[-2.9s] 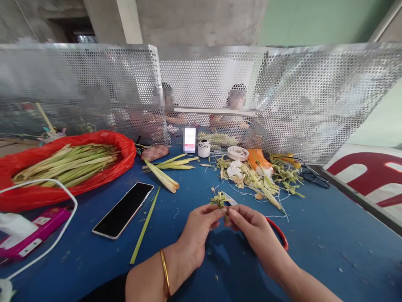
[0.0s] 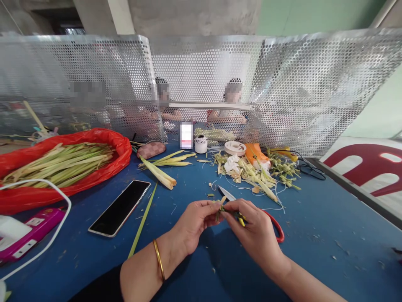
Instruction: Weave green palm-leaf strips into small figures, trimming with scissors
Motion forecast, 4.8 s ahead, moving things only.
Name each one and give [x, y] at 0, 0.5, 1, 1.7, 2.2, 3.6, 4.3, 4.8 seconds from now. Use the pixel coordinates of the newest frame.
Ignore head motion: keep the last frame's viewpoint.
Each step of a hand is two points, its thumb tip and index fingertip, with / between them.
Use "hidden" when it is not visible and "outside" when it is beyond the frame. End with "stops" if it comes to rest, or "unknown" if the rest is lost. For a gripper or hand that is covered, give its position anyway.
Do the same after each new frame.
right hand: [227, 212]/[224, 214] [229, 202]/[228, 203] [228, 204]/[229, 206] [227, 203]/[228, 207] [229, 206]/[231, 212] [228, 211]/[226, 216] [231, 198]/[227, 205] [233, 196]/[231, 204]

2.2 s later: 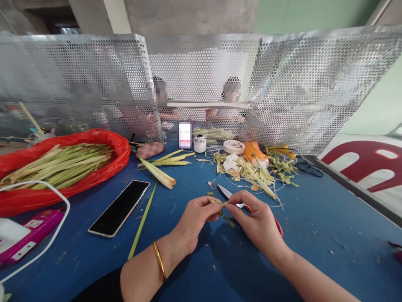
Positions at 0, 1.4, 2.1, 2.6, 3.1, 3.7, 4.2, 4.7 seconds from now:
small woven palm-leaf figure: [220, 208] [219, 211] [220, 208] [223, 205] [221, 206] [224, 203] [218, 196] [215, 198]
left hand: [223, 204]/[223, 208] [223, 203]/[221, 211] [223, 199]/[223, 204] [223, 198]/[222, 203] [215, 190]/[220, 206] [229, 207]/[227, 213] [226, 204]/[223, 200] [223, 200]/[222, 204]
right hand: [228, 204]/[230, 210] [227, 209]/[225, 214] [230, 197]/[226, 204] [232, 194]/[230, 202] [222, 204]/[224, 210] [228, 196]/[226, 204] [221, 212]/[226, 222] [220, 218]/[225, 228]

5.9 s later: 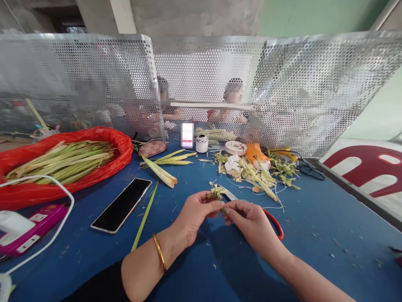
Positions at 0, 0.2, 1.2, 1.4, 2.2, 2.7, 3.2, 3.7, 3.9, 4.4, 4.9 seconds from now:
small woven palm-leaf figure: [217, 195] [215, 195] [214, 195] [215, 197] [212, 193] [211, 194] [212, 195] [216, 197] [221, 195] [224, 197] [230, 202]
left hand: [226, 201]/[222, 200] [225, 204]/[222, 200] [225, 204]/[221, 207] [226, 206]/[222, 210] [222, 200]/[218, 206] [222, 200]/[219, 206] [222, 201]/[219, 205] [230, 208]/[222, 210] [226, 205]/[221, 206] [224, 204]/[223, 207] [231, 208]/[227, 215]
right hand: [224, 209]/[224, 219] [227, 206]/[229, 217] [227, 208]/[229, 218] [229, 208]/[230, 217] [225, 210]/[221, 216] [226, 211]/[221, 214] [227, 212]/[221, 212] [232, 207]/[229, 214] [230, 211]/[226, 216] [228, 212]/[224, 220] [227, 201]/[229, 205]

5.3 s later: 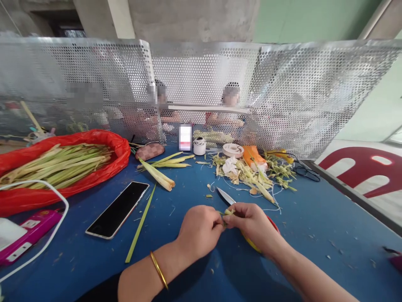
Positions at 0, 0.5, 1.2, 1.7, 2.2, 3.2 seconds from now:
left hand: [221, 225]/[221, 234] [225, 227]/[224, 234] [226, 225]/[225, 233] [223, 230]/[226, 233] [223, 229]/[223, 230] [229, 217]/[229, 220]
right hand: [222, 217]/[226, 222] [222, 215]/[226, 221] [224, 210]/[230, 220] [224, 209]/[229, 218] [226, 204]/[228, 217] [222, 208]/[228, 217]

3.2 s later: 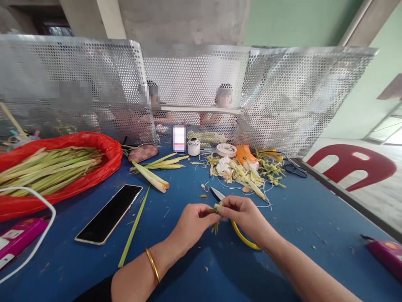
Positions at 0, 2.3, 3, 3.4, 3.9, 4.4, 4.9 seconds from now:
broad tapered pale green leaf: [161, 159] hidden [216, 189] [217, 184] [201, 205] [202, 204] [210, 204]
right hand: [215, 207]/[222, 215] [221, 217]/[224, 222] [232, 199]/[225, 187] [223, 199]/[226, 210] [209, 216]/[217, 226] [214, 215]/[219, 225] [215, 207]/[219, 221]

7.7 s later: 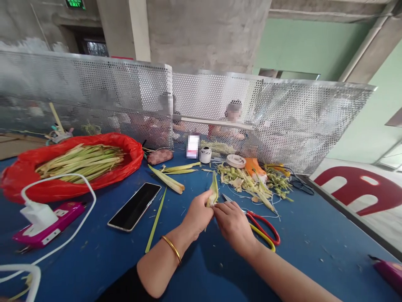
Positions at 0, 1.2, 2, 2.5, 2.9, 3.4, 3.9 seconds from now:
red and yellow handled scissors: [249, 218] [249, 218] [246, 217] [248, 209] [247, 214] [248, 218] [245, 223]
broad tapered pale green leaf: [214, 193] [208, 190] [206, 207] [199, 198] [192, 195] [200, 207] [198, 207]
crumpled white tissue: [214, 203] [242, 167] stops
left hand: [217, 211]/[217, 191] [213, 201]/[201, 182] [218, 204]/[220, 212] [210, 192]/[210, 199] [205, 189]/[205, 189] [216, 198]/[216, 202] [213, 199]/[214, 201]
right hand: [216, 212]/[211, 216] [233, 195]/[235, 193] [253, 226]/[247, 216] [245, 217]/[238, 203] [244, 226]/[233, 210] [237, 223]/[236, 222] [231, 223]/[234, 228]

